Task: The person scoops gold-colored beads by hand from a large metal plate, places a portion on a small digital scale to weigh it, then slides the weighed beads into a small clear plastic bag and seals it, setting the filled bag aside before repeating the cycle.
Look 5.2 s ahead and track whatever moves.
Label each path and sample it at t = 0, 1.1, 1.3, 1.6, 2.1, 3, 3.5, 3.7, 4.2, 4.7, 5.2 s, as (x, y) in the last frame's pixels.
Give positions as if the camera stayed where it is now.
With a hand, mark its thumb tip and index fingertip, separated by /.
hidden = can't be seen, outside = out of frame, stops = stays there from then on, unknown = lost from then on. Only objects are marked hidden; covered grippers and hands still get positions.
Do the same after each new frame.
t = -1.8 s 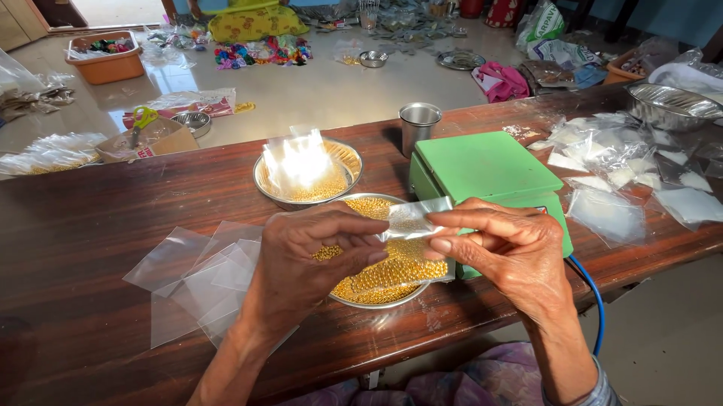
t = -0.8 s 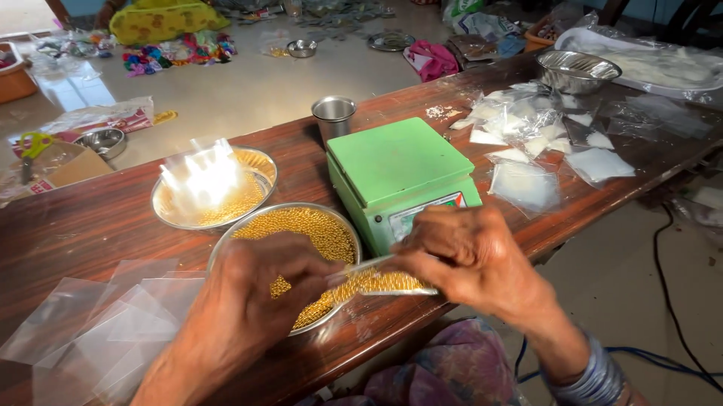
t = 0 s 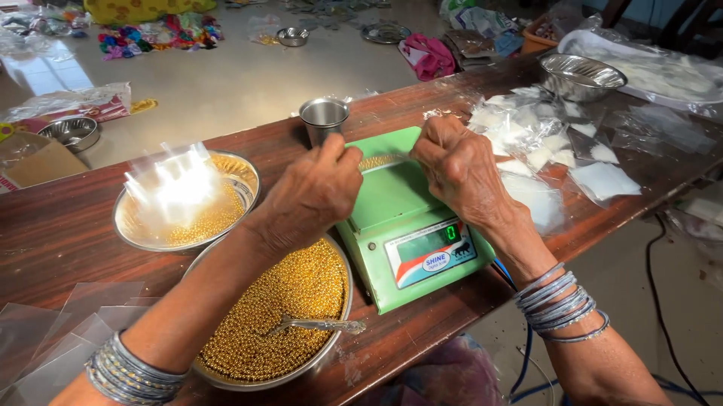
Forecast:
clear plastic bag of gold beads: (382, 167) (386, 186) (386, 186) (386, 186) (386, 186) (386, 186) (399, 172) (404, 170) (387, 171) (327, 199) (251, 278)
left hand: (335, 182)/(339, 183) (280, 224)/(291, 173) (265, 222)/(266, 168) (251, 222)/(254, 174) (223, 215)/(225, 165) (217, 185)/(204, 145) (409, 215)/(388, 181) (403, 211)/(383, 184) (383, 222)/(386, 222) (297, 180)/(273, 197) (225, 281)/(246, 255)
right hand: (426, 160)/(421, 158) (612, 268)/(616, 257) (604, 271)/(606, 261) (604, 275)/(602, 266) (418, 369)/(382, 338) (313, 287)/(280, 272) (421, 325)/(411, 319) (457, 352)/(445, 340) (448, 360)/(437, 350) (421, 369)/(409, 357) (325, 279)/(315, 270)

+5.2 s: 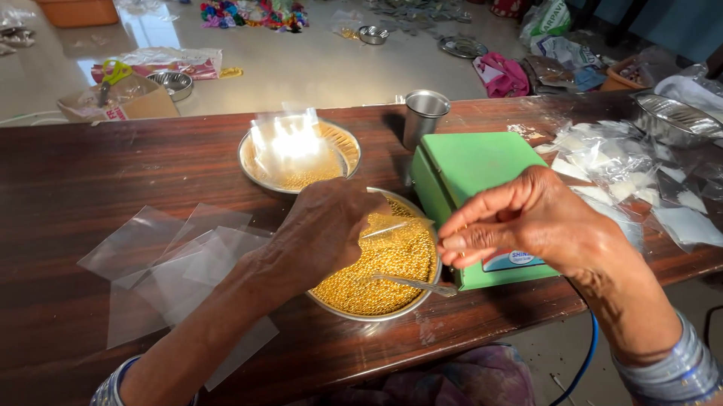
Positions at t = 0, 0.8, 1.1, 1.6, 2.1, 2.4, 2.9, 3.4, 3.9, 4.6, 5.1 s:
clear plastic bag of gold beads: (387, 229) (372, 240) (373, 240) (363, 240) (362, 235) (359, 230) (361, 223) (394, 207) (504, 151) (529, 153) (579, 163)
left hand: (359, 228)/(383, 209) (356, 249)/(365, 230) (361, 246)/(357, 245) (356, 248)/(348, 237) (351, 245)/(329, 240) (353, 242)/(322, 236) (354, 237)/(331, 231) (381, 241)/(353, 212) (454, 129)/(467, 119) (464, 164)/(468, 158) (458, 189)/(479, 164)
right hand: (459, 242)/(446, 234) (418, 218)/(409, 210) (401, 218)/(395, 209) (373, 223)/(362, 215) (393, 223)/(377, 220) (401, 257)/(386, 248) (413, 222)/(395, 207) (430, 187)/(431, 171) (505, 143)/(506, 136) (524, 170)/(521, 163) (565, 233)/(573, 206)

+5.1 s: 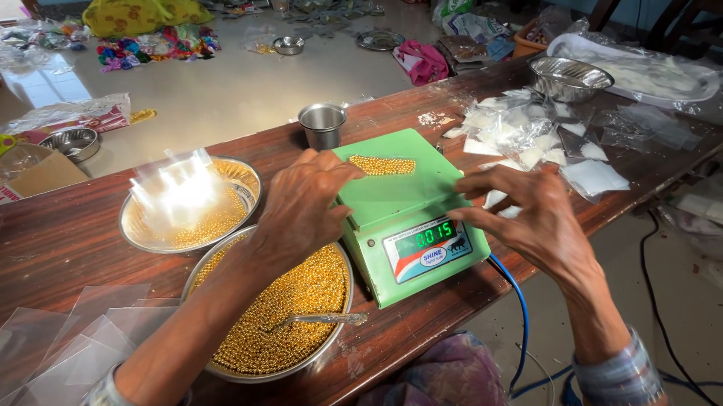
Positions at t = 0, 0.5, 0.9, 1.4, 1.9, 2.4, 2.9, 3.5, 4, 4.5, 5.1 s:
clear plastic bag of gold beads: (381, 178) (381, 178) (381, 178) (381, 178) (381, 178) (381, 178) (381, 178) (381, 178) (381, 178) (381, 178) (336, 195)
left hand: (345, 207)/(357, 178) (326, 208)/(328, 156) (323, 212)/(325, 163) (329, 220)/(333, 173) (329, 219)/(334, 172) (289, 188)/(279, 135) (280, 182)/(268, 130) (284, 190)/(275, 136) (328, 221)/(367, 167) (330, 214)/(357, 181) (298, 173)/(295, 183)
right hand: (453, 230)/(456, 199) (616, 245)/(610, 245) (612, 247)/(608, 246) (605, 248)/(602, 245) (587, 257)/(582, 256) (347, 318)/(331, 306) (340, 312)/(332, 314) (343, 312)/(326, 303) (486, 337)/(477, 318) (420, 225)/(422, 178) (399, 176)/(399, 165)

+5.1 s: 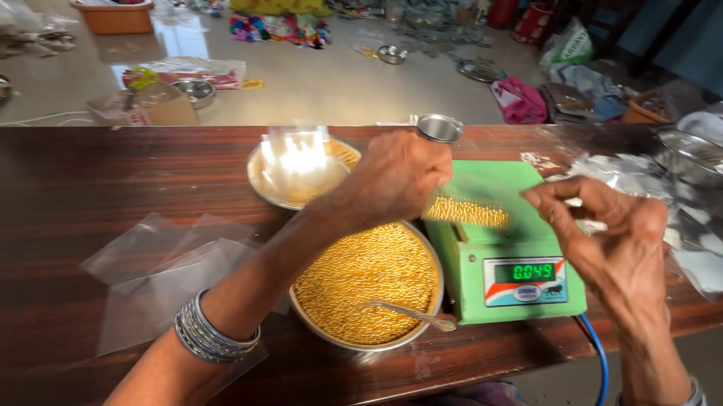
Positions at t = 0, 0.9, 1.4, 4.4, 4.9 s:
clear plastic bag of gold beads: (472, 201) (339, 86) (302, 78) hidden hidden
small clear plastic bag: hidden (230, 350) (230, 350) (310, 337) (270, 332)
left hand: (434, 172)/(428, 180) (298, 130)/(280, 127) (278, 143)/(278, 145) unknown
right hand: (536, 201)/(539, 191) (348, 84)/(349, 81) (328, 79)/(314, 74) (348, 350)/(339, 339) (285, 360)/(279, 350)

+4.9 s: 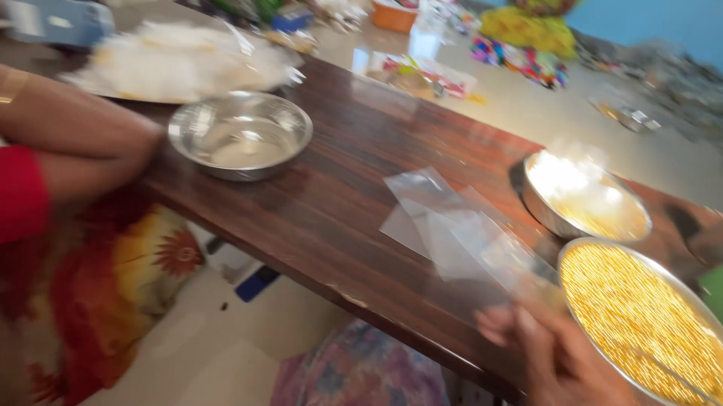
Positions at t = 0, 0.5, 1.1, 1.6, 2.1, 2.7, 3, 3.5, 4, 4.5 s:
small clear plastic bag: (480, 291) (430, 280) (445, 340) (474, 346) (501, 334) (494, 346) (489, 334) (500, 303) (490, 305) (514, 277)
right hand: (527, 315)/(514, 306) (476, 303)/(467, 288) (505, 326)/(488, 308) (525, 362)/(514, 368) (517, 367)/(544, 373) (525, 391)/(548, 393) (533, 370)/(547, 365) (522, 362)/(529, 341) (506, 356)/(506, 334) (604, 333)/(593, 302)

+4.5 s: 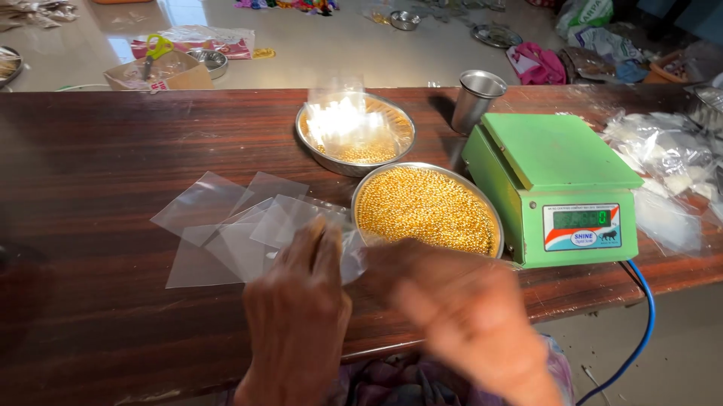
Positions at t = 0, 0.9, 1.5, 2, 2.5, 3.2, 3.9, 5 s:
small clear plastic bag: (339, 255) (394, 197) (414, 202) (417, 208) (412, 207) (409, 210) (415, 218) (446, 171)
left hand: (327, 275)/(332, 225) (363, 179)/(364, 172) (407, 210)/(401, 190) (413, 207)/(388, 182) (398, 211)/(398, 181) (407, 220)/(396, 196) (418, 217)/(406, 202) (422, 169)/(417, 158)
right hand: (406, 296)/(387, 269) (409, 217)/(407, 207) (446, 169)/(438, 165) (424, 188)/(412, 178) (448, 214)/(440, 194) (450, 199)/(445, 190) (423, 193)/(409, 183) (483, 192)/(477, 189)

